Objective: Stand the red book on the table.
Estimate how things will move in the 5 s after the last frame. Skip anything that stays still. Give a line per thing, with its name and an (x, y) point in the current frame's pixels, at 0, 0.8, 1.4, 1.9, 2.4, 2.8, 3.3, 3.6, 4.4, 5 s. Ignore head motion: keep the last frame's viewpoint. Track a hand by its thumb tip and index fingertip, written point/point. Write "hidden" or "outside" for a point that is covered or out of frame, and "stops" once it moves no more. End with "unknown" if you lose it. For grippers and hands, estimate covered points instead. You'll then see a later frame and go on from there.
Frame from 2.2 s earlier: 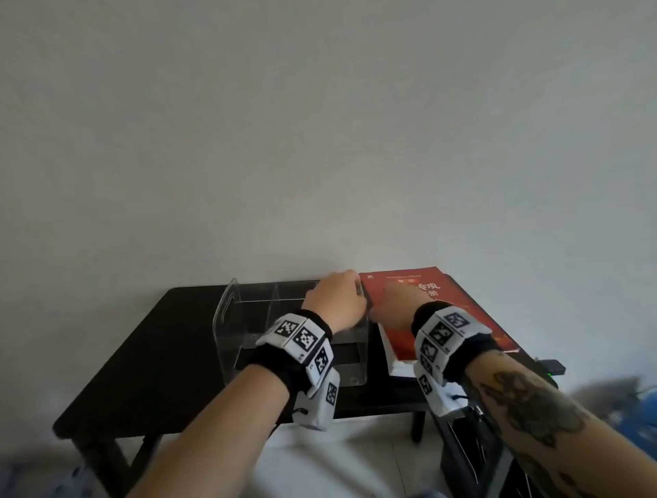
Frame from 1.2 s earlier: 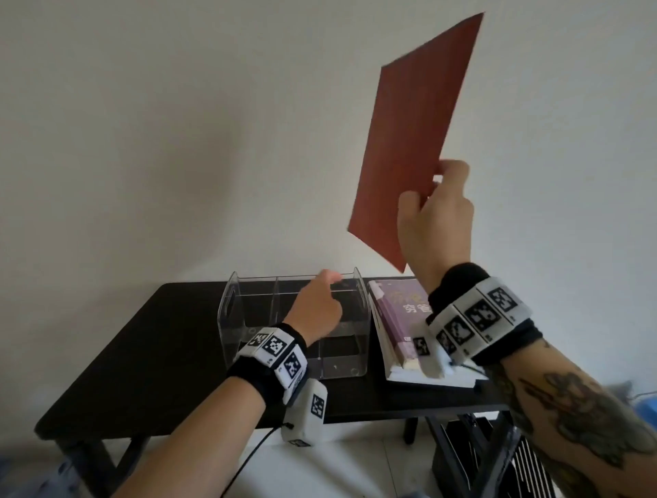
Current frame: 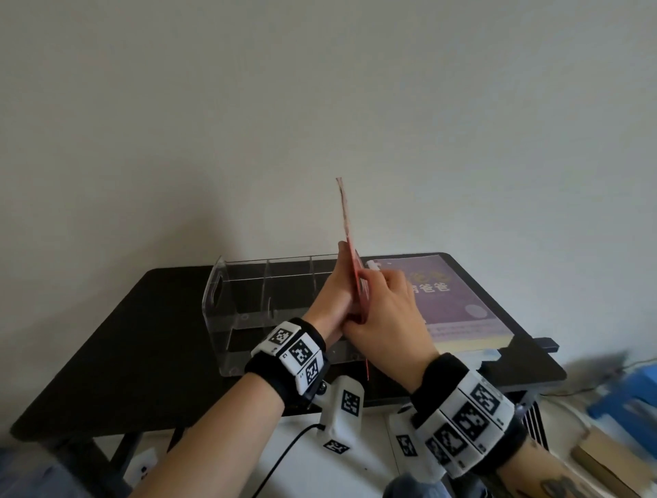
thin red book: (353, 262) (364, 268) (365, 268) (368, 267) (372, 267) (372, 313) (409, 224) (401, 232) (384, 231) (384, 218)
purple book: (436, 301) (436, 301) (457, 285) (444, 237) (515, 70) (416, 125) (348, 192) (347, 211) (364, 269) (369, 275)
left hand: (353, 246)/(383, 277) (361, 246)/(387, 272) (364, 243)/(376, 262) (372, 253)/(368, 252) (371, 250)/(368, 249) (371, 268)/(378, 259) (356, 276)/(360, 270) (351, 257)/(361, 258) (359, 284)/(390, 294) (360, 284)/(395, 297)
right hand: (350, 319)/(356, 272) (374, 309)/(389, 284) (398, 303)/(404, 304) (453, 232)/(462, 239) (495, 110)/(521, 93) (395, 165)/(412, 154) (357, 231)/(369, 210) (353, 246)/(364, 222) (358, 274)/(373, 255) (362, 288)/(372, 235)

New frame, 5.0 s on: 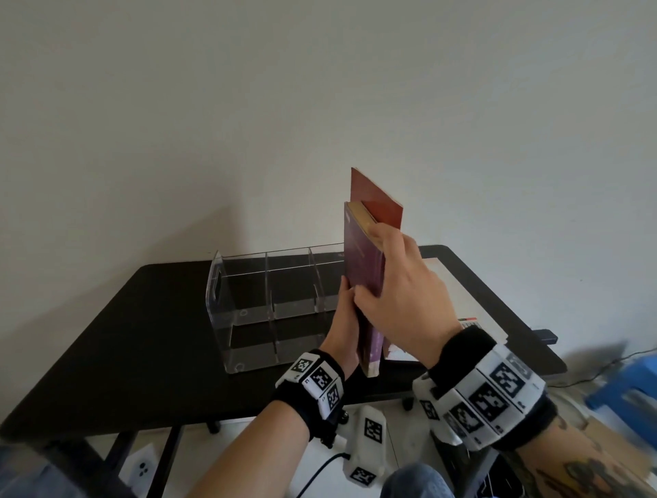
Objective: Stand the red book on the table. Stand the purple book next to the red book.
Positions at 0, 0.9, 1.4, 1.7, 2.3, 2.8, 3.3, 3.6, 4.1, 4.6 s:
thin red book: (380, 208) (380, 228) (387, 214) (380, 219) (373, 225) (388, 226) (377, 266) stops
purple book: (363, 267) (354, 268) (355, 265) (345, 256) (336, 244) (343, 249) (350, 266) stops
white illustrated book with cream cover: (458, 298) (458, 298) (458, 298) (458, 298) (458, 298) (458, 298) (458, 298) (458, 298) (427, 307) (453, 288)
left hand: (356, 277)/(392, 290) (348, 286)/(381, 304) (348, 283)/(390, 310) (346, 284)/(378, 304) (339, 277)/(367, 296) (342, 276)/(350, 286) (343, 275)/(355, 289) (341, 270)/(359, 288) (342, 271)/(353, 282) (340, 279)/(345, 283)
right hand: (357, 281)/(367, 226) (367, 281)/(357, 221) (353, 269)/(370, 230) (350, 260)/(355, 231) (344, 268)/(350, 220) (331, 262)/(358, 216) (427, 250)/(428, 243) (404, 304)/(432, 306) (443, 296)/(469, 308) (467, 242)/(481, 241)

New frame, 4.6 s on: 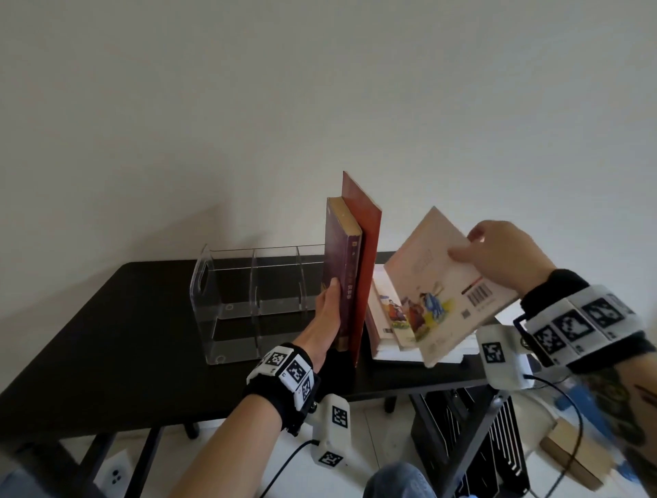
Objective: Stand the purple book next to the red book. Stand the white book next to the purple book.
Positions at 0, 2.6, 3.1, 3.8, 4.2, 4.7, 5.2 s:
thin red book: (368, 265) (366, 222) (366, 215) (364, 220) (364, 266) stops
purple book: (343, 267) (347, 226) (349, 222) (350, 223) (349, 266) stops
white illustrated book with cream cover: (447, 285) (327, 239) (325, 242) (342, 244) (346, 262) (345, 262) (339, 266)
white illustrated book with lavender band: (390, 306) (390, 306) (390, 306) (390, 306) (390, 306) (418, 304) (477, 156)
left hand: (331, 280)/(335, 284) (348, 335)/(331, 304) (360, 324)/(341, 317) (351, 329)/(339, 321) (359, 333)/(328, 272) (366, 332)/(334, 272) (355, 338)/(331, 273)
right hand: (453, 247)/(466, 246) (338, 267)/(333, 233) (341, 258)/(334, 230) (333, 271)/(338, 223) (422, 258)/(422, 253) (421, 298)/(453, 307) (505, 177)/(508, 176)

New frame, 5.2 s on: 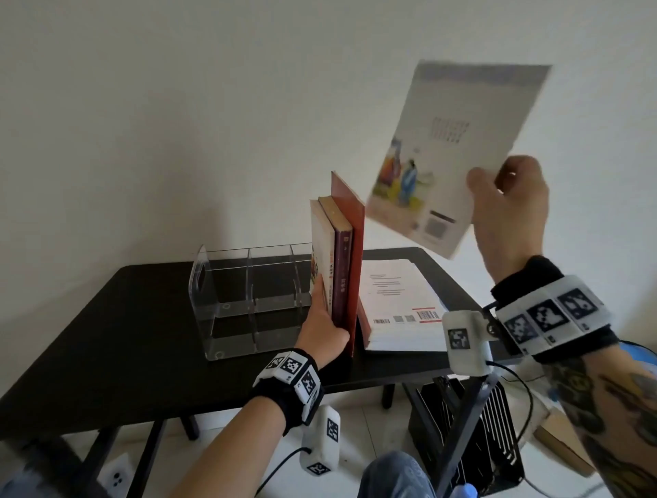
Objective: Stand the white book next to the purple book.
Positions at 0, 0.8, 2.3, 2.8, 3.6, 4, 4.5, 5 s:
thin red book: (356, 262) (362, 214) (354, 217) (355, 234) (355, 263) (356, 262) stops
purple book: (341, 262) (339, 308) (333, 212) (336, 231) (340, 263) stops
white illustrated book with cream cover: (323, 255) hidden (321, 213) (323, 231) (328, 263) stops
white illustrated book with lavender band: (452, 154) (304, 199) (309, 250) (308, 242) (321, 259) (321, 258) (317, 256) (313, 256)
white book with black text: (398, 296) (398, 296) (398, 296) (398, 296) (398, 296) (396, 293) (407, 247) (388, 127)
left hand: (347, 330)/(322, 269) (343, 331)/(313, 281) (347, 326)/(317, 299) unknown
right hand: (478, 173)/(480, 172) (326, 234)/(328, 247) (331, 253)/(330, 243) (324, 273)/(322, 222) (410, 238)/(412, 250) (405, 297)/(427, 307) (438, 246)/(448, 245) (417, 152)/(425, 129)

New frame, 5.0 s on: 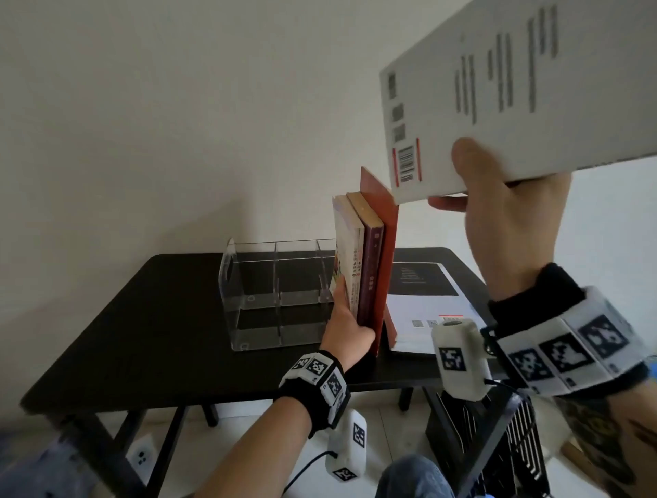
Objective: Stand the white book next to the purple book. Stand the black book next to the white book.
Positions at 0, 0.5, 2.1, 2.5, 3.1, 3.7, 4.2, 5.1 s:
thin red book: (387, 257) (389, 208) (382, 227) (387, 225) (389, 232) (395, 223) (378, 225) (378, 225)
purple book: (371, 259) hidden (366, 232) (370, 230) (374, 235) (380, 234) (365, 245) (365, 245)
white illustrated book with cream cover: (358, 259) hidden (350, 215) (355, 216) (352, 213) (366, 240) (365, 256) (360, 252)
white illustrated book with lavender band: (347, 252) (347, 297) (343, 216) (350, 215) (348, 213) (363, 240) (362, 255) (354, 252)
white book with black text: (518, 92) (346, 185) (334, 251) (337, 246) (340, 246) (347, 251) (347, 249) (340, 247)
black and gray book: (426, 298) (426, 298) (426, 298) (426, 298) (426, 298) (426, 298) (422, 296) (509, 149)
left hand: (373, 330)/(344, 271) (367, 327)/(343, 280) (377, 301)/(341, 277) (393, 304)/(341, 284) (374, 332)/(356, 323) (364, 297)/(350, 285) (351, 292)/(338, 275) (353, 289)/(340, 273)
right hand: (466, 144)/(476, 120) (346, 234)/(348, 215) (340, 281)/(346, 237) (340, 275)/(346, 242) (345, 277)/(363, 217) (360, 276)/(370, 255) (425, 307)/(449, 310) (493, 193)/(508, 192)

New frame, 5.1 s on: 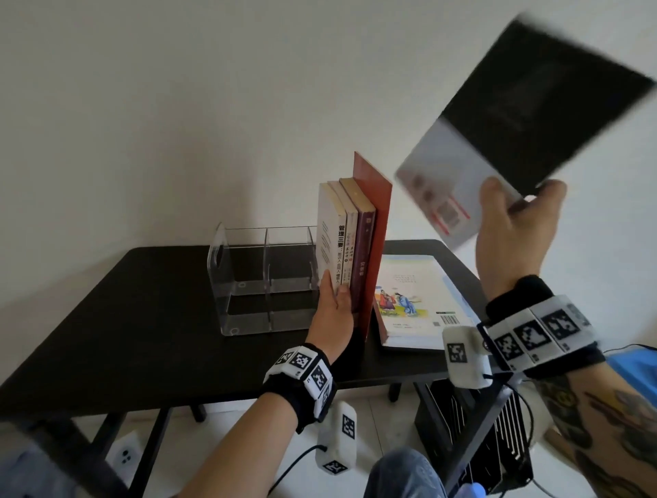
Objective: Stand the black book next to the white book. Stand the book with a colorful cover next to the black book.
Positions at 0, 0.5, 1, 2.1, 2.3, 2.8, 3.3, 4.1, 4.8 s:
white illustrated book with cream cover: (352, 244) (345, 245) hidden (342, 232) stops
white illustrated book with lavender band: (347, 244) (342, 245) hidden (341, 230) stops
black and gray book: (513, 133) (480, 138) (342, 197) (322, 230) (323, 237) (325, 237) (325, 240) stops
white illustrated book with green band: (416, 298) (416, 298) (416, 298) (416, 298) (416, 298) (416, 298) (416, 298) (407, 293) (472, 184)
left hand: (344, 282)/(330, 265) (343, 286)/(329, 268) (346, 302)/(332, 283) (328, 314)/(324, 326) (330, 319)/(322, 319) (325, 305)/(322, 304) (334, 306)/(326, 308) (323, 303)/(323, 307) (331, 312)/(323, 308)
right hand: (493, 181)/(508, 181) (400, 176)/(399, 167) (331, 246)/(335, 257) (326, 256)/(335, 265) (327, 274)/(335, 281) (329, 279)/(341, 295) (341, 289)/(356, 310) (404, 300)/(448, 288) (490, 200)/(496, 204)

